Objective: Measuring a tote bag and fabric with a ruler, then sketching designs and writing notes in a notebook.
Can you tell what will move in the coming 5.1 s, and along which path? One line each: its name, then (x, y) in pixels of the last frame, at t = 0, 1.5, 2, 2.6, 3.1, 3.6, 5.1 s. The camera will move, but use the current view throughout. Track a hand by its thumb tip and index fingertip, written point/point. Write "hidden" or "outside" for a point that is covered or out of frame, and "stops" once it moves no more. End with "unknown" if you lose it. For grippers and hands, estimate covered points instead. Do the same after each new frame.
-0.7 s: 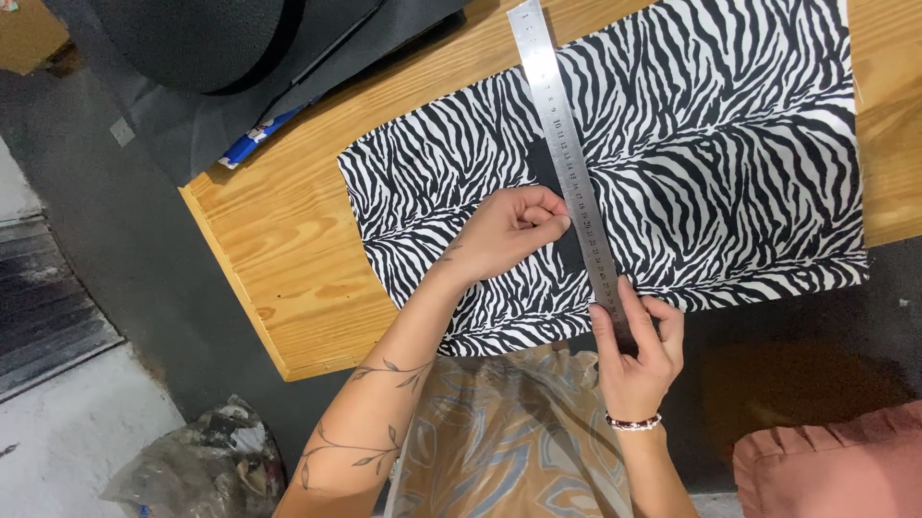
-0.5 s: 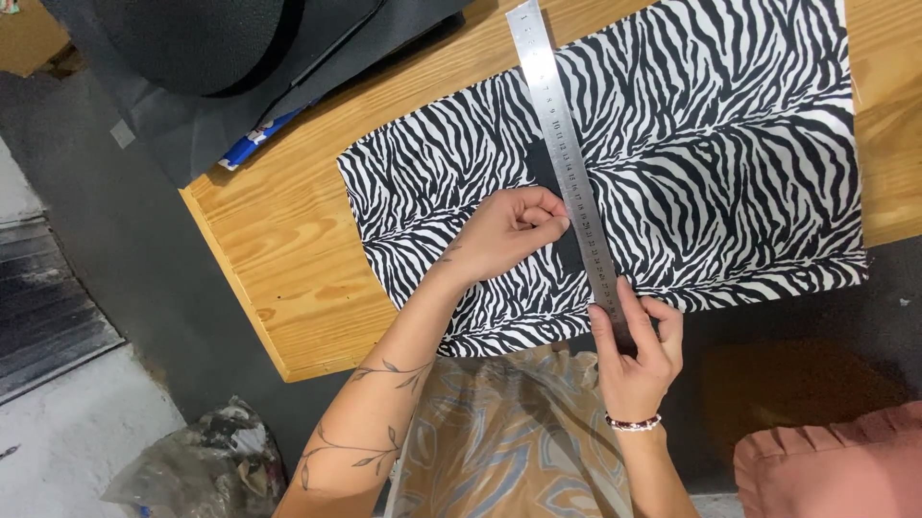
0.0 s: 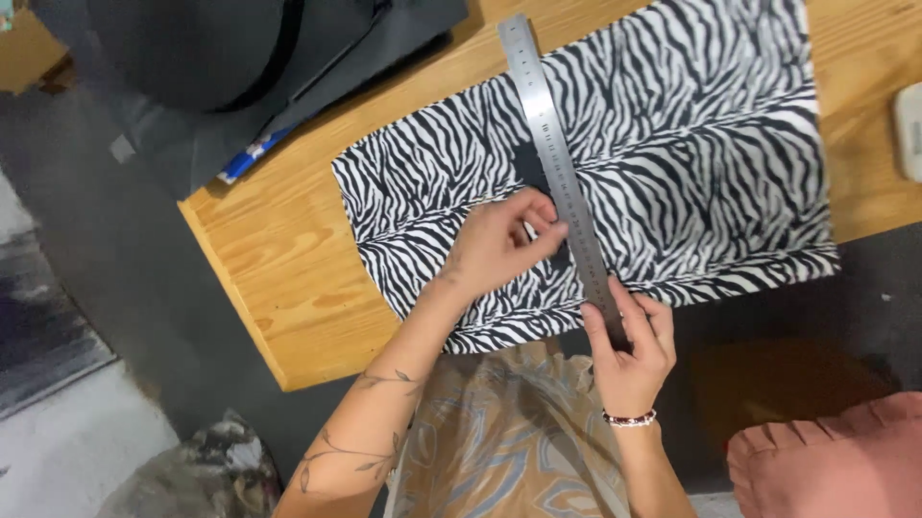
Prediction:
left hand: (564, 236)/(553, 223) outside outside outside outside outside outside
right hand: (589, 307)/(615, 283) outside outside outside outside outside outside

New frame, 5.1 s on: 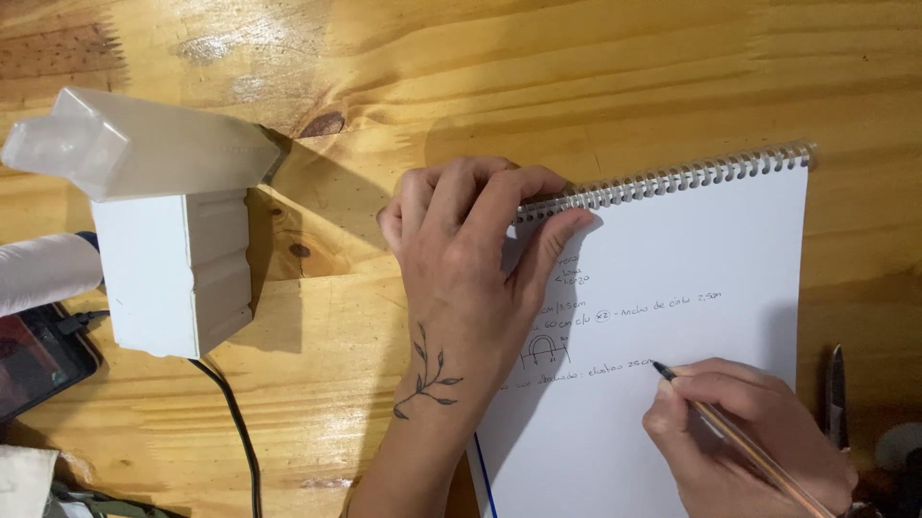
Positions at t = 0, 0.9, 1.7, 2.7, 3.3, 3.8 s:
copper-colored pen: (742, 442) (810, 399) (654, 505) (665, 486) (643, 479) (697, 477)
left hand: (596, 214)/(560, 189) (566, 212)/(554, 191) (532, 195)/(525, 176) stops
right hand: (664, 389)/(674, 380) (791, 392)/(812, 395) (575, 422)/(592, 438) (595, 404)/(594, 405) (594, 396)/(587, 401) (643, 406)/(657, 427)

